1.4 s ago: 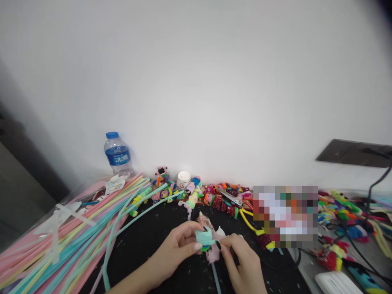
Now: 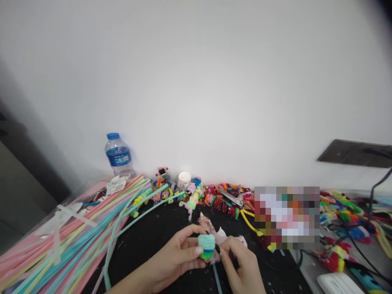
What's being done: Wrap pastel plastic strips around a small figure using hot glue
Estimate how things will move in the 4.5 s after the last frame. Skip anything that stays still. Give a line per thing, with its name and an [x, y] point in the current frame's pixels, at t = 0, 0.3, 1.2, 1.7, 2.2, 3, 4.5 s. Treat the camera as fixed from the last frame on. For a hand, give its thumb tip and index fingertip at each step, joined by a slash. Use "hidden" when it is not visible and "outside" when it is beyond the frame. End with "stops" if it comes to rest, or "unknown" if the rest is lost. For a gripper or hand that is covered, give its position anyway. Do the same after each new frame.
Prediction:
left hand: [205, 250]/[207, 236] [205, 252]/[207, 238] [207, 263]/[208, 236] [208, 257]/[208, 236] [207, 258]/[208, 235] [205, 255]/[206, 233] [206, 253]/[208, 239]
right hand: [222, 246]/[221, 261] [222, 248]/[221, 261] [223, 245]/[223, 260] [222, 247]/[222, 262] [221, 248]/[221, 263] [223, 246]/[217, 249] [219, 249]/[218, 260]

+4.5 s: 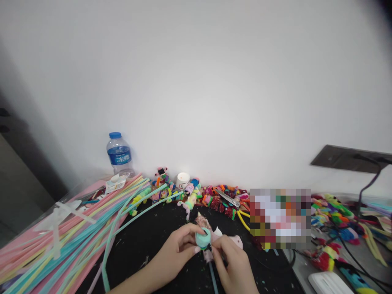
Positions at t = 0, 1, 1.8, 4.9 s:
small figure wrapped in mint pipe cleaner: [203, 238] [203, 219] [202, 223] [194, 216]
left hand: [202, 251]/[205, 237] [201, 226]/[202, 213] [201, 230]/[201, 217] [195, 220]/[191, 213]
right hand: [215, 247]/[214, 258] [213, 227]/[206, 214] [209, 234]/[207, 218] unknown

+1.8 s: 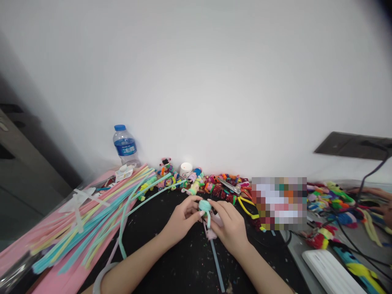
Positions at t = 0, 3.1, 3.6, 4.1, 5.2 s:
small figure wrapped in mint pipe cleaner: [205, 207] [197, 200] stops
pink hot glue gun: [210, 228] [210, 228] [210, 228] [210, 228] [226, 218]
left hand: [204, 212]/[204, 202] [197, 204]/[194, 198] [197, 204]/[194, 198] [196, 201]/[193, 195] [194, 202]/[195, 193]

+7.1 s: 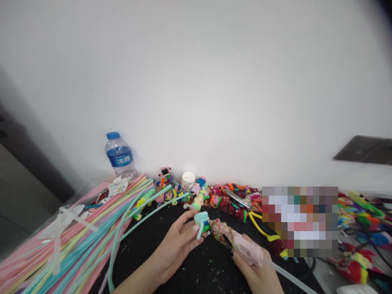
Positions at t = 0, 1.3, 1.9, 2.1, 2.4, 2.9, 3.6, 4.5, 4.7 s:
small figure wrapped in mint pipe cleaner: [202, 221] [210, 236] [213, 243] [214, 244] [215, 245] [216, 244] [216, 243] [207, 228] [207, 229]
pink hot glue gun: [242, 244] [226, 242] stops
left hand: [200, 225]/[199, 211] [211, 242]/[211, 231] [212, 245]/[212, 234] [212, 246]/[213, 236] [212, 247]/[215, 235] [213, 245]/[218, 233] [214, 242]/[220, 231] [205, 229]/[207, 218] [204, 230]/[207, 220]
right hand: [233, 250]/[233, 255] [228, 256]/[224, 254] [229, 252]/[229, 263] [230, 252]/[228, 264] [230, 253]/[228, 265] [230, 253]/[228, 266] [228, 250]/[227, 263] [219, 234]/[217, 241] [220, 235]/[218, 244]

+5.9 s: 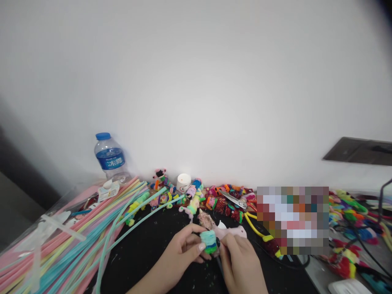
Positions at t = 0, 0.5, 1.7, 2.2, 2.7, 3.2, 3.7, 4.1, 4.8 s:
small figure wrapped in mint pipe cleaner: [208, 242] [207, 242] [206, 242] [206, 243] [208, 247] [200, 233] [191, 219] [187, 216] [191, 219]
pink hot glue gun: [219, 234] [219, 234] [219, 234] [219, 234] [219, 234] [219, 234] [216, 238] [219, 238] [230, 239]
left hand: [207, 244]/[208, 237] [210, 251]/[208, 235] [209, 251]/[210, 234] [210, 253]/[211, 235] [214, 260]/[215, 243] [203, 239]/[203, 225] [192, 226]/[189, 209] [186, 223]/[185, 207] [190, 223]/[189, 208]
right hand: [225, 242]/[223, 253] [223, 245]/[219, 254] [220, 249]/[213, 253] [220, 251]/[216, 259] [219, 259]/[220, 270] [225, 250]/[217, 241] [234, 245]/[218, 221] [230, 243]/[218, 224] [223, 242]/[225, 247]

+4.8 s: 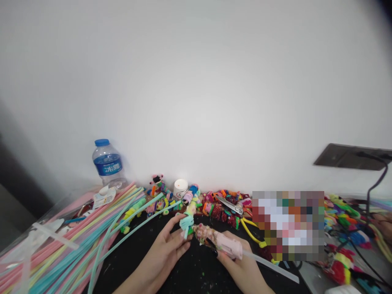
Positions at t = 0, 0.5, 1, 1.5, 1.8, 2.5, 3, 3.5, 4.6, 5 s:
small figure wrapped in mint pipe cleaner: [187, 225] [187, 225] [186, 226] [187, 226] [187, 226] [187, 225] [186, 225] [184, 222] [202, 243] [198, 245]
pink hot glue gun: [225, 244] [222, 244] [223, 242] [224, 244] [224, 243] [224, 242] [224, 241] [213, 240] [210, 242] [210, 242]
left hand: [186, 230]/[185, 214] [187, 232]/[186, 216] [187, 230]/[185, 216] [187, 232]/[186, 217] [187, 232]/[186, 217] [186, 232]/[184, 216] [186, 231]/[184, 216] [183, 228]/[182, 212] [200, 261]/[200, 236] [194, 242]/[194, 240]
right hand: [219, 248]/[221, 254] [217, 249]/[222, 257] [217, 247]/[221, 254] [217, 249]/[222, 256] [218, 249]/[221, 255] [218, 247]/[220, 252] [217, 245]/[220, 252] [225, 251]/[215, 230] [215, 263]/[211, 266] [214, 263]/[206, 265]

